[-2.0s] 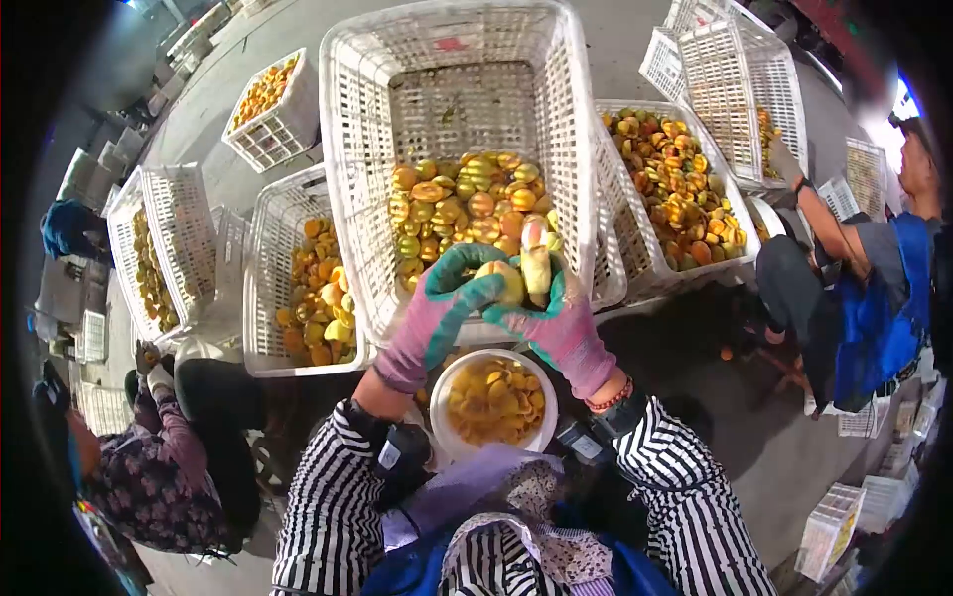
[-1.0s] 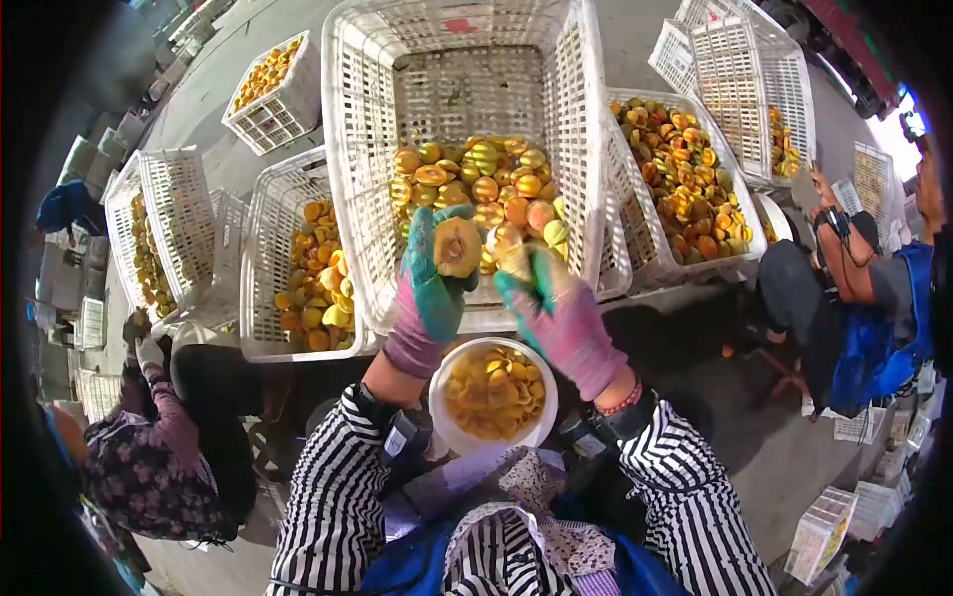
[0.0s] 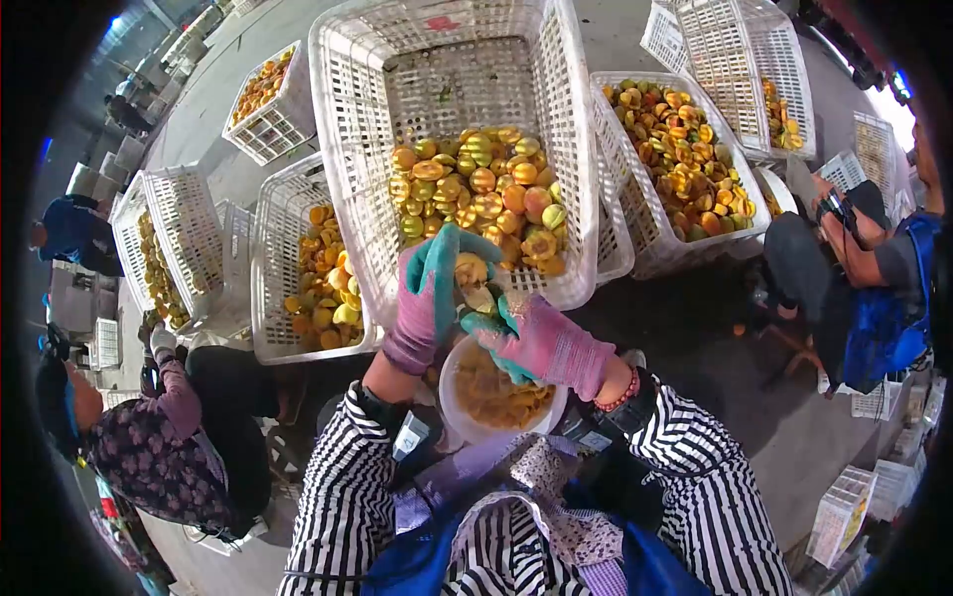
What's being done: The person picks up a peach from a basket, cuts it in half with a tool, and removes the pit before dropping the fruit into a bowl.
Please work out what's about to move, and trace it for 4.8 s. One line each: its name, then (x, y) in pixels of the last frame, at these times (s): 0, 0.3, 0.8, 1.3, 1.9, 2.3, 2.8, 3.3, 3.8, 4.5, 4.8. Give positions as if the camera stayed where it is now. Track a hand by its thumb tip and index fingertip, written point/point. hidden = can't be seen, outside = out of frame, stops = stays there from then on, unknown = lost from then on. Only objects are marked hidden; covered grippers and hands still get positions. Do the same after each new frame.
metal pitting tool with wrapped handle: (479, 299) (482, 318) (473, 366) (489, 419) (538, 400) (551, 336) (531, 292) (499, 324) (487, 337) (464, 438) (505, 401)
yellow peach half: (471, 271) (470, 289) (468, 354) (379, 330) hidden hidden hidden hidden hidden hidden hidden
yellow peach half: hidden hidden hidden hidden hidden (521, 230) (504, 277) (482, 304) (469, 318) (463, 405) hidden
left hand: (450, 234)/(487, 255) (465, 264)/(483, 272) (474, 320)/(486, 340) (360, 302)/(382, 300) (532, 241)/(510, 221) (527, 228)/(522, 221) (467, 247)/(515, 248) (470, 273)/(497, 277) (441, 276)/(487, 299) (470, 401)/(473, 394) (328, 286)/(316, 275)
right hand: (471, 337)/(474, 307) (474, 352)/(469, 346) (477, 388)/(463, 383) (492, 432)/(487, 419) (542, 411)/(552, 394) (559, 363)/(567, 344) (527, 322)/(547, 290) (489, 363)/(503, 344) (498, 380)/(469, 358) (505, 442)/(484, 477) (517, 420)/(530, 397)

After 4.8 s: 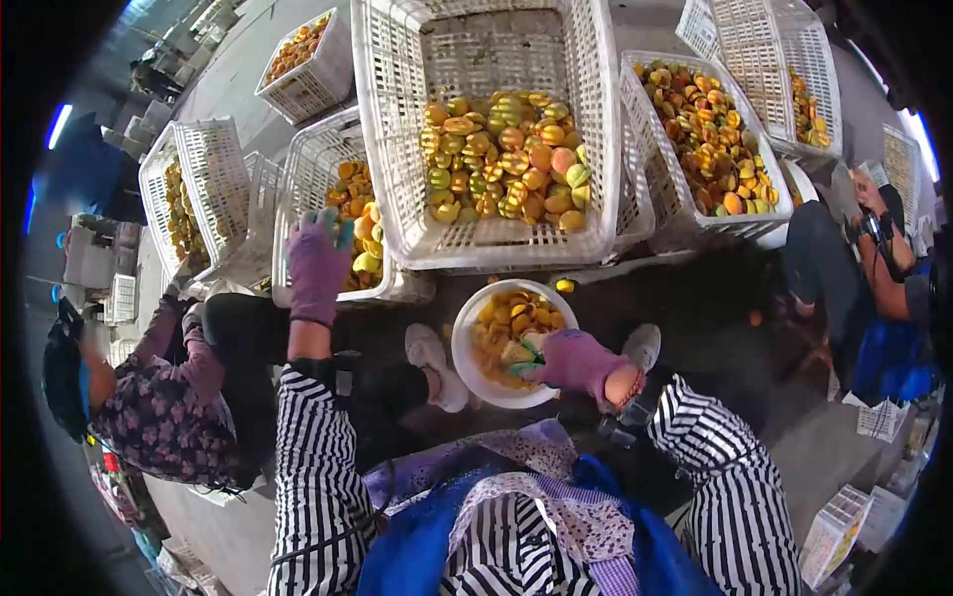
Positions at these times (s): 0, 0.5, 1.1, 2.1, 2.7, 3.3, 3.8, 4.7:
metal pitting tool with wrapped handle: (517, 353) (545, 300) (513, 246) (495, 240) (482, 258) (468, 316) (477, 341) (570, 272)
yellow peach half: hidden hidden (504, 228) (467, 214) (468, 225) (454, 281) hidden hidden
left hand: (349, 220)/(338, 210) (456, 212)/(446, 208) (476, 178)/(532, 192) (432, 186)/(471, 163) (440, 206)/(470, 181) (428, 256)/(481, 258) (381, 231)/(401, 222) (550, 158)/(537, 154)
right hand: (527, 373)/(543, 353) (548, 328)/(559, 300) (511, 274)/(533, 253) (487, 268)/(508, 264) (492, 291)/(459, 281) (477, 322)/(480, 354) (497, 365)/(480, 353) (567, 294)/(582, 266)

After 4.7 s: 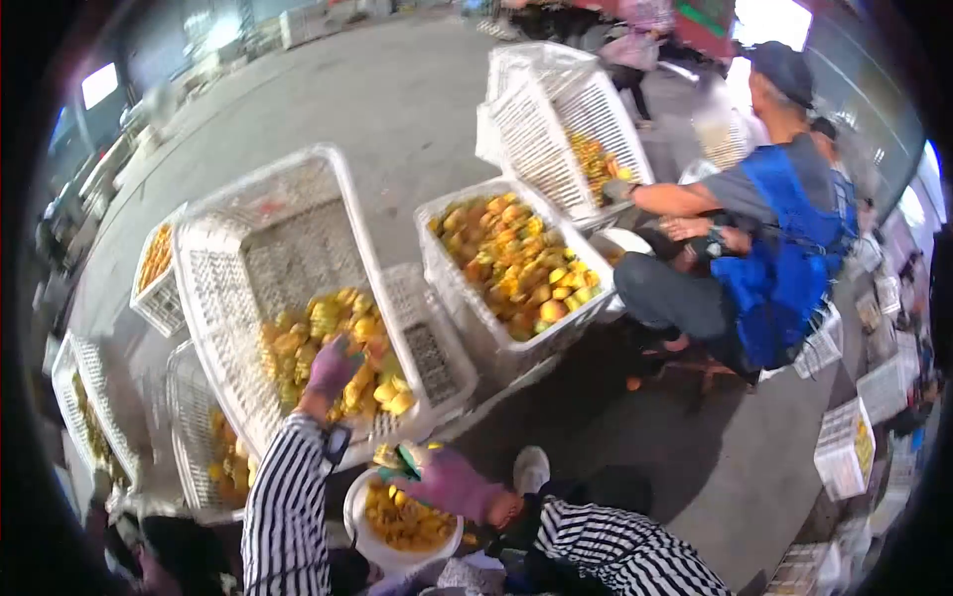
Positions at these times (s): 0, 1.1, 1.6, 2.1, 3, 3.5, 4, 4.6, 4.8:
metal pitting tool with wrapped handle: (390, 457) (298, 410) (313, 428) (306, 453) (318, 515) (392, 507) (372, 457) (347, 427) (341, 429)
orange peach half: hidden (274, 401) (284, 414) (283, 432) (311, 497) (221, 459) hidden hidden hidden
orange peach half: hidden hidden hidden hidden hidden hidden hidden (320, 412) (301, 424)
left hand: (364, 350)/(355, 348) (239, 386)/(275, 373) (261, 405)/(294, 398) (293, 434)/(287, 415) (294, 490)/(317, 476) (208, 442)/(219, 444) (354, 384)/(340, 385) (300, 397)/(321, 386) (279, 424)/(312, 402)
right hand: (390, 477)/(402, 447) (303, 432)/(308, 394) (315, 454)/(327, 425) (306, 481)/(306, 465) (326, 536)/(337, 545) (394, 527)/(404, 504) (377, 485)/(382, 449) (348, 454)/(364, 436) (342, 452)/(354, 429)

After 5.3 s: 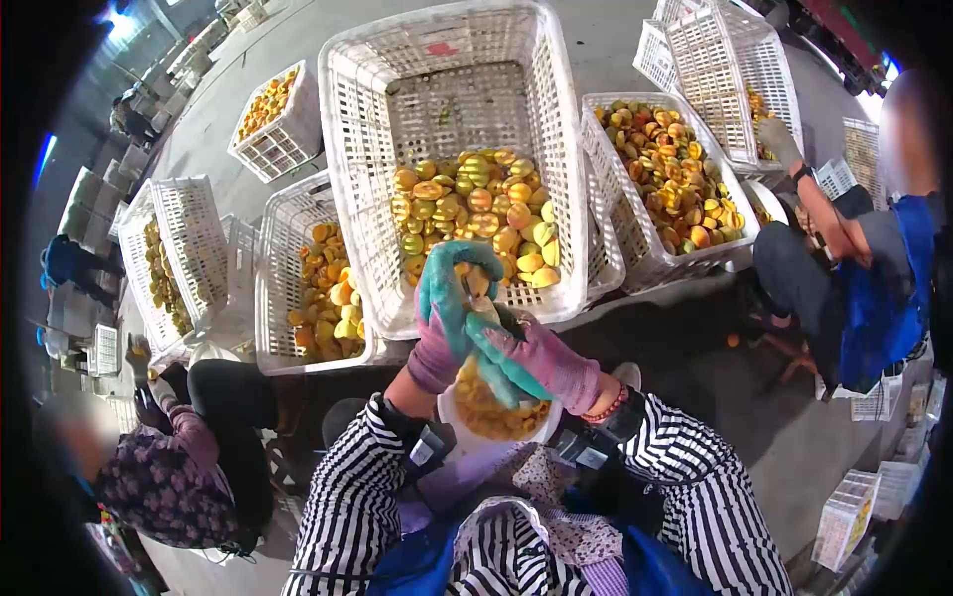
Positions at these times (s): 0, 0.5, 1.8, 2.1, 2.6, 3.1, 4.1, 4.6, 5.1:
metal pitting tool with wrapped handle: (484, 310) (472, 356) (539, 370) (556, 360) (547, 315) (502, 289) (481, 302) (485, 321) (482, 375)
orange peach half: (474, 280) (469, 337) hidden hidden hidden hidden hidden hidden hidden
orange peach half: hidden hidden hidden hidden hidden (474, 260) (467, 275) (475, 294) (483, 351)
left hand: (455, 269)/(481, 260) (444, 294)/(495, 322) (496, 220)/(484, 198) (503, 233)/(486, 203) (494, 239)/(491, 228) (432, 232)/(485, 233) (445, 256)/(472, 253) (465, 276)/(483, 278) (475, 318)/(503, 329)
right hand: (479, 331)/(464, 332) (477, 367)/(484, 395) (529, 402)/(543, 371) (543, 396)/(554, 362) (547, 346)/(560, 317) (499, 317)/(528, 288) (471, 329)/(469, 315) (477, 346)/(477, 349) (490, 386)/(482, 402)

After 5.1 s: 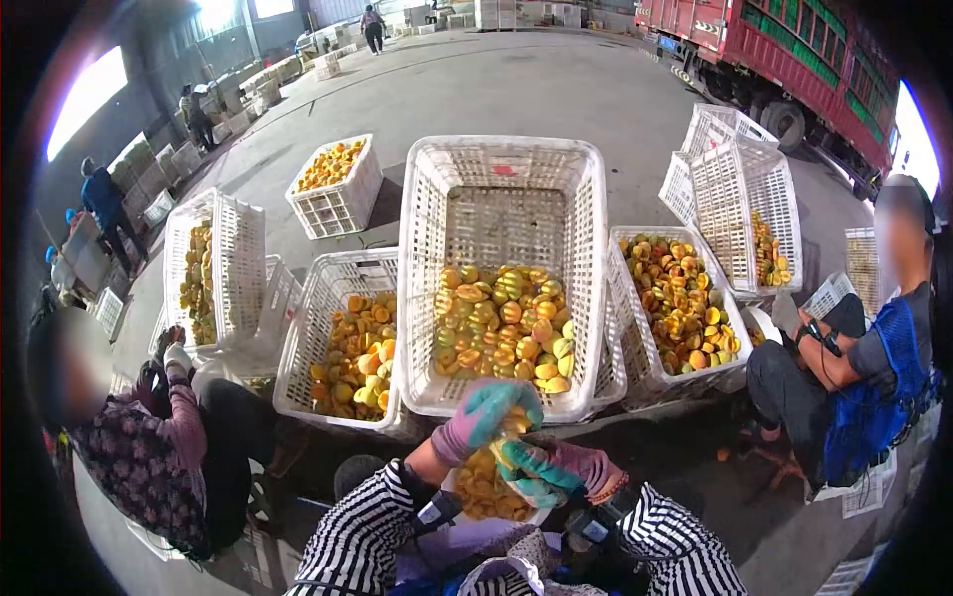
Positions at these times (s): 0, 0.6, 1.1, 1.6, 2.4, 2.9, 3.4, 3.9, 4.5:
metal pitting tool with wrapped handle: (506, 444) (530, 470) (542, 437) (540, 381) (522, 398) (512, 394) (519, 400) (511, 406) (509, 446)
orange peach half: (515, 422) (372, 330) hidden hidden hidden hidden hidden hidden hidden
orange peach half: hidden hidden hidden (524, 371) (514, 373) (500, 372) (497, 380) (498, 404) (501, 434)
left hand: (517, 394)/(531, 409) (390, 322)/(381, 312) (474, 357)/(455, 347) (500, 340)/(530, 356) (500, 352)/(510, 354) (489, 348)/(506, 364) (487, 364)/(498, 363) (498, 374)/(503, 372) (502, 419)/(511, 419)
right hand: (514, 452)/(501, 467) (518, 491)/(542, 479) (545, 457)/(551, 430) (535, 403)/(557, 389) (511, 416)/(514, 401) (504, 411)/(508, 418) (508, 417)/(517, 417) (509, 422)/(500, 433) (511, 457)/(512, 471)

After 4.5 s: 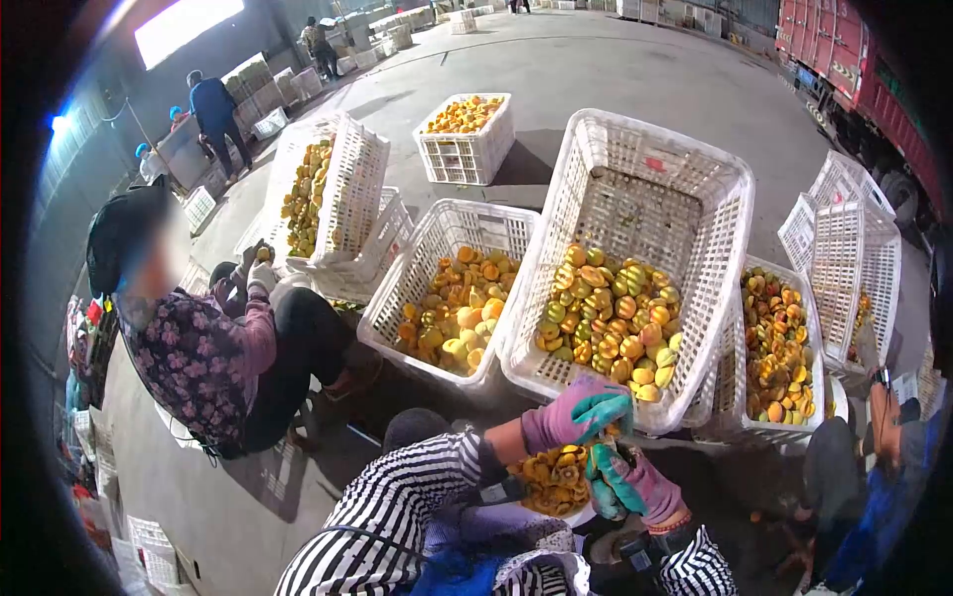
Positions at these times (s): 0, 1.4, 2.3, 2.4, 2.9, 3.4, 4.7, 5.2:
metal pitting tool with wrapped handle: (605, 444) (634, 439) (658, 394) (656, 391) (630, 385) (612, 389) (597, 472) (645, 440)
orange peach half: (608, 431) (570, 401) hidden hidden hidden hidden hidden hidden
yellow peach half: hidden hidden (617, 302) (619, 308) (628, 363) (621, 363) (493, 301) hidden
left hand: (618, 417)/(619, 418) (585, 415)/(582, 392) (627, 309)/(618, 300) (630, 317)/(625, 310) (619, 350)/(633, 339) (617, 347)/(624, 351) (515, 303)/(507, 290) (611, 353)/(606, 333)
right hand: (605, 456)/(596, 470) (623, 456)/(617, 450) (650, 417)/(654, 407) (648, 413)/(652, 404) (620, 403)/(643, 389) (595, 408)/(593, 408) (586, 491)/(607, 483) (638, 460)/(647, 444)

